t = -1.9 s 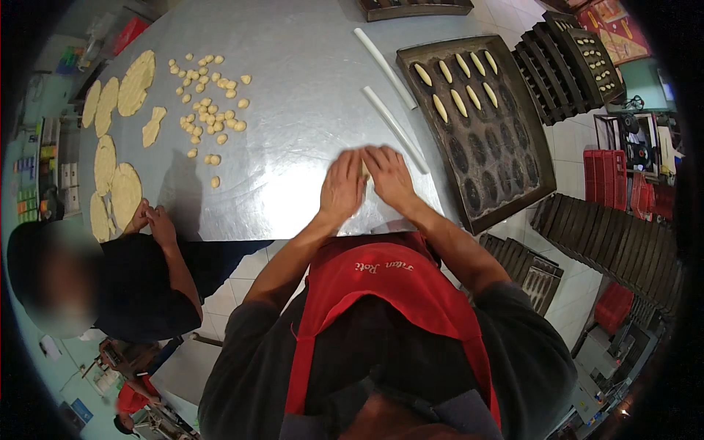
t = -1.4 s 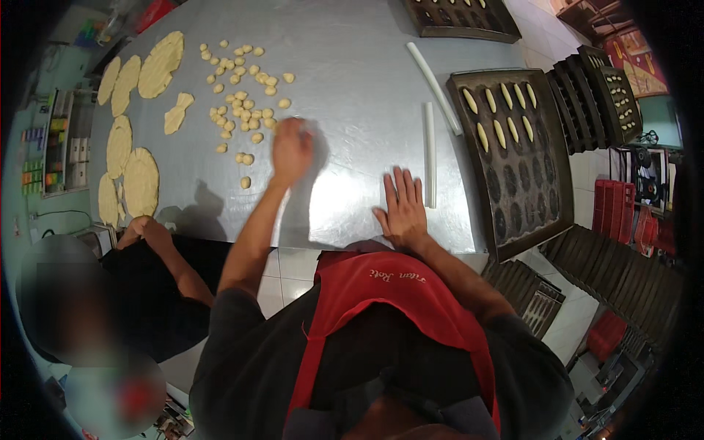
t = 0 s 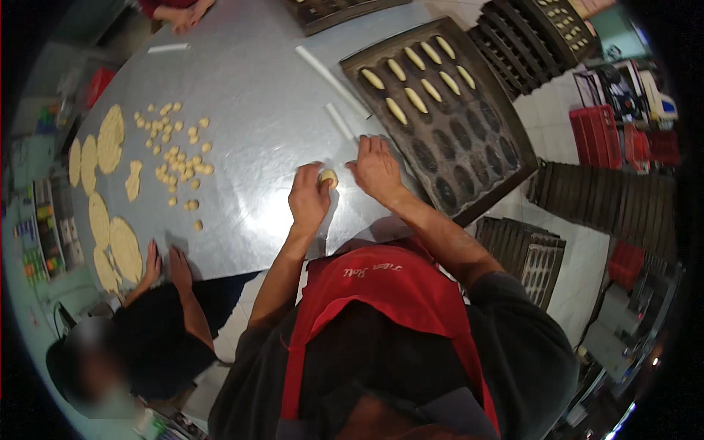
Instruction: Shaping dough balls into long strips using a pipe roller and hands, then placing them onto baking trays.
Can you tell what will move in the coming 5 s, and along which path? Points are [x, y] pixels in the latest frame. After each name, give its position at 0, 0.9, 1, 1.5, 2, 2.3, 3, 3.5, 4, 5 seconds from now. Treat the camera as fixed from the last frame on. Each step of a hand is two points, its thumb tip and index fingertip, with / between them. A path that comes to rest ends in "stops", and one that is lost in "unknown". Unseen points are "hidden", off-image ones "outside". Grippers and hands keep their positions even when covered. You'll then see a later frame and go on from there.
white pipe roller: [357, 146] [349, 155] [349, 155] [349, 155] [349, 155] [349, 155] [359, 171] [343, 208] [372, 149] [372, 149]
pale dough piece: [328, 178] [335, 175] [333, 185] [332, 192] [330, 200] [434, 123] [419, 147] stops
pale dough piece: hidden hidden hidden hidden [213, 128] [283, 183] [334, 189] [335, 187] [336, 194] [347, 185]
left hand: [325, 185]/[321, 166] [335, 193]/[329, 171] [334, 192]/[325, 168] [243, 167]/[239, 156] [216, 131]/[209, 126] [287, 181]/[283, 174] [329, 199]/[322, 170] [332, 213]/[326, 184] [338, 226]/[335, 201] [263, 168]/[263, 161]
right hand: [354, 160]/[358, 148] [353, 170]/[348, 154] [343, 185]/[334, 166] [311, 204]/[313, 173] [336, 206]/[333, 187] [418, 144]/[428, 134] [363, 183]/[361, 167] [350, 203]/[351, 188] [351, 212]/[343, 191] [359, 189]/[358, 180]

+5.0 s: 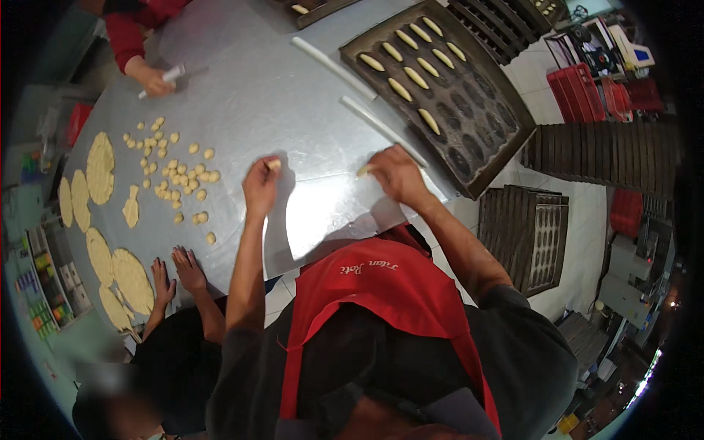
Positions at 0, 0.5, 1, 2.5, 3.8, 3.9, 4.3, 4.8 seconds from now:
white pipe roller: [384, 130] [384, 130] [360, 159] [379, 131] [359, 164] [364, 178] [383, 121] [383, 121]
pale dough piece: [365, 169] [446, 107] stops
pale dough piece: [274, 165] [353, 171] [351, 169] [358, 186] [459, 94] stops
pale dough piece: hidden hidden hidden [241, 156] [358, 172] [358, 170] [363, 174] [362, 179]
left hand: [273, 166]/[272, 159] [350, 176]/[343, 160] [331, 149]/[313, 123] [249, 151]/[241, 152] [335, 151]/[314, 126] [346, 171]/[328, 144] [364, 184]/[351, 162] [290, 187]/[282, 180]
right hand: [377, 172]/[376, 163] [406, 134]/[406, 118] [359, 160]/[353, 141] [353, 194]/[350, 171] [361, 168]/[356, 147] [367, 183]/[367, 159] [375, 169]/[359, 157] [341, 198]/[333, 163]

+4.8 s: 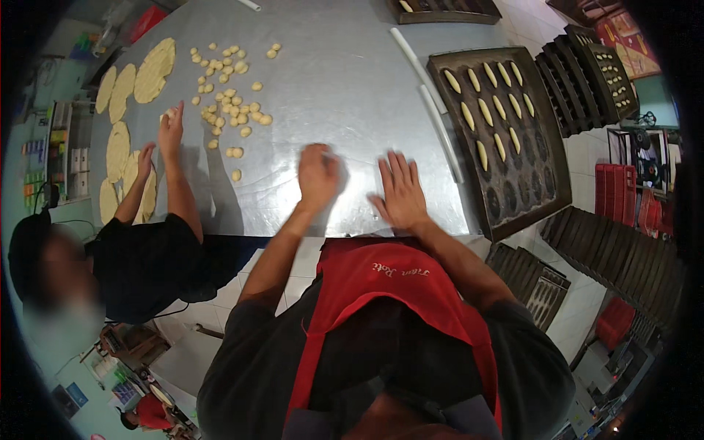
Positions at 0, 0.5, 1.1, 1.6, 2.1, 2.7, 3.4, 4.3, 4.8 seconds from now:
white pipe roller: [442, 133] [442, 133] [442, 133] [422, 156] [400, 187] [422, 135] [422, 135] [420, 133] [389, 168]
pale dough piece: [401, 179] [398, 184] [524, 135] stops
pale dough piece: hidden [292, 134] [333, 169] [396, 171] [393, 171] [386, 182] [394, 188] [540, 130] [540, 130]
pale dough piece: hidden hidden hidden hidden hidden hidden [287, 132] [384, 165] [384, 166]
left hand: [331, 160]/[326, 150] [297, 132]/[289, 134] [333, 168]/[333, 162] [388, 192]/[394, 166] [386, 205]/[387, 175] [384, 205]/[387, 187] [290, 133]/[284, 132] [380, 174]/[382, 156] [368, 145]/[362, 115]
right hand: [373, 190]/[380, 154] [389, 189]/[398, 164] [525, 155]/[529, 146] [423, 171]/[427, 157] [405, 192]/[412, 173] [391, 178]/[392, 173] [390, 195]/[392, 178] [411, 153]/[414, 137] [392, 165]/[398, 145]

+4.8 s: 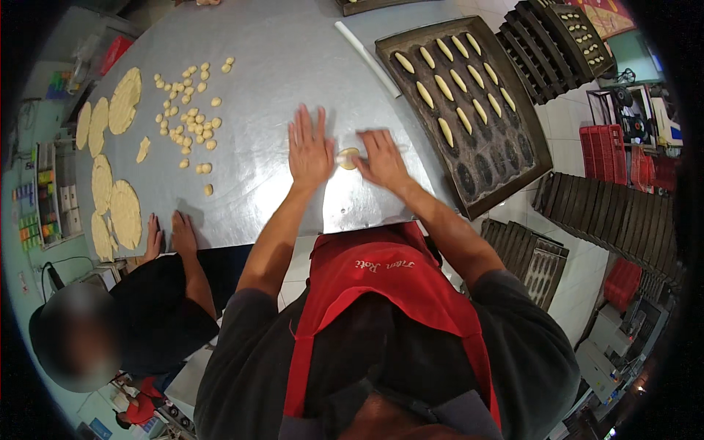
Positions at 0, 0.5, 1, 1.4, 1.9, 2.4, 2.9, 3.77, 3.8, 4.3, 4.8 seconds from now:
white pipe roller: [352, 159] [400, 112] [400, 112] [400, 112] [400, 112] [410, 124] [360, 157] [400, 110] stops
pale dough piece: [349, 158] [353, 168] [347, 173] [342, 177] [482, 169] [467, 172] stops
pale dough piece: hidden hidden hidden [240, 142] [309, 157] [359, 161] [353, 158] [350, 173] [349, 171] [405, 158] [468, 145]
pale dough piece: hidden hidden hidden hidden hidden hidden hidden hidden hidden [210, 166] [284, 159]
left hand: [330, 140]/[320, 111] [354, 177]/[347, 152] [261, 152]/[254, 145] [246, 142]/[239, 140] [310, 153]/[310, 147] [358, 180]/[360, 160] [342, 146]/[333, 116] [357, 200]/[354, 178] [352, 194]/[348, 174] [206, 165]/[199, 168] [288, 159]/[285, 152]
right hand: [357, 156]/[359, 135] [366, 170]/[356, 152] [331, 184]/[330, 153] [335, 176]/[338, 152] [476, 178]/[486, 168] [389, 144]/[402, 128] [370, 158]/[364, 142] [367, 173]/[363, 153] [359, 165]/[357, 143] [332, 159]/[338, 134] [465, 163]/[476, 152]

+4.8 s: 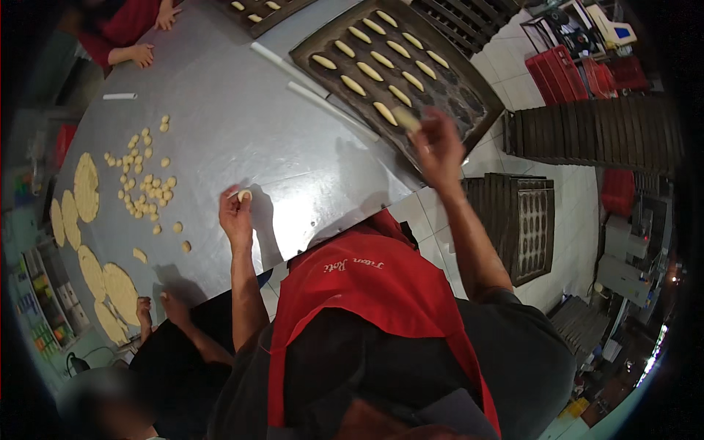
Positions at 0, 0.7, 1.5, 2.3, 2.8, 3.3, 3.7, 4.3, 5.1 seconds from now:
white pipe roller: [333, 110] [326, 147] [344, 121] [344, 121] [344, 121] [348, 118] [310, 167] [329, 122] [329, 122]
pale dough piece: [406, 119] [434, 126] stops
pale dough piece: [244, 196] [313, 174] [313, 174] [354, 138] [384, 112] [449, 113] stops
pale dough piece: hidden hidden hidden [199, 236] [267, 190] [311, 166] [307, 169] [312, 171] [396, 122]
left hand: [248, 194]/[242, 189] [323, 191]/[315, 166] [317, 183]/[303, 164] [203, 233]/[194, 234] [268, 187]/[260, 180] [304, 169]/[300, 156] [291, 164]/[274, 140] [316, 178]/[302, 157] [193, 215]/[186, 217]
right hand: [412, 136]/[418, 121] [337, 155]/[335, 140] [327, 171]/[310, 156] [281, 173]/[278, 141] [393, 128]/[396, 120] [348, 145]/[342, 123] [319, 165]/[310, 154] [324, 167]/[310, 152] [283, 172]/[281, 148]

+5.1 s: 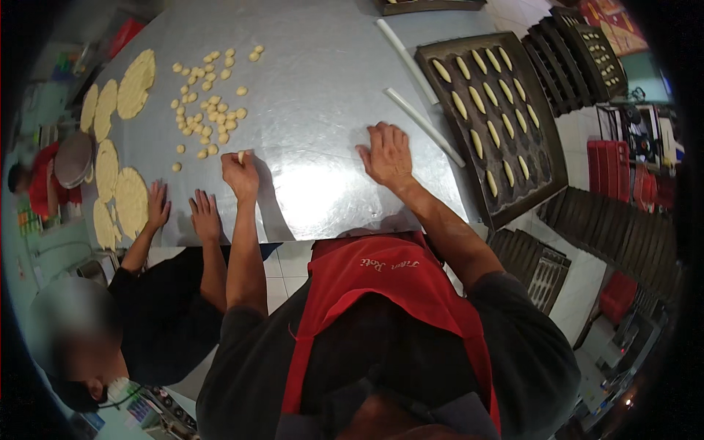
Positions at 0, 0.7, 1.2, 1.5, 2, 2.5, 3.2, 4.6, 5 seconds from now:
white pipe roller: [426, 126] [426, 126] [414, 145] [385, 148] [429, 122] stops
dark baking tray with oval molds: [493, 125] [493, 125] [493, 125] [493, 125] [493, 125] [493, 125] [493, 125] [549, 161] [614, 84]
pale dough piece: [519, 89] [519, 89] [519, 89] [519, 89] [519, 89] [519, 89] [519, 89] [585, 145] [625, 76]
pale dough piece: [476, 144] [476, 144] [476, 144] [476, 144] [476, 144] [476, 144] [476, 144] [528, 171] [598, 81]
pale dough piece: [493, 134] [493, 134] [493, 134] [493, 134] [493, 134] [493, 134] [493, 134] [546, 169] [606, 83]
pale dough piece: [508, 125] [508, 125] [508, 125] [508, 125] [508, 125] [508, 125] [508, 125] [561, 171] [618, 87]
pale dough piece: [521, 121] [521, 121] [521, 121] [521, 121] [521, 121] [521, 121] [521, 121] [574, 172] [624, 90]
pale dough piece: [533, 115] [533, 115] [533, 115] [533, 115] [533, 115] [533, 115] [533, 115] [590, 175] [634, 97]
pale dough piece: [492, 183] [492, 183] [492, 183] [492, 183] [492, 183] [492, 183] [492, 183] [523, 216] [603, 115]
pale dough piece: [508, 174] [508, 174] [508, 174] [508, 174] [508, 174] [508, 174] [508, 174] [541, 215] [617, 118]
pale dough piece: [524, 167] [524, 167] [524, 167] [524, 167] [524, 167] [524, 167] [524, 167] [569, 217] [632, 124]
pale dough piece: [484, 156] [543, 153] [535, 160] [535, 160] [535, 160] [535, 160] [535, 160] [570, 213] [630, 121]
pale dough piece: [241, 157] [323, 155] [379, 159] [377, 155] [384, 157] [385, 163] [386, 171] [588, 213] [639, 124]
left hand: [245, 153]/[236, 152] [332, 153]/[328, 148] [375, 177]/[380, 158] [362, 134]/[350, 103] [383, 170]/[378, 144] [312, 156]/[304, 145] [279, 155]/[265, 140] [469, 154]/[467, 129] [471, 130]/[466, 113]
right hand: [361, 152]/[370, 128] [551, 167]/[560, 161] [419, 157]/[420, 146] [390, 147]/[390, 129] [398, 158]/[392, 140] [358, 166]/[363, 140] [401, 173]/[400, 163] [537, 252]/[536, 248] [619, 144]/[620, 144]

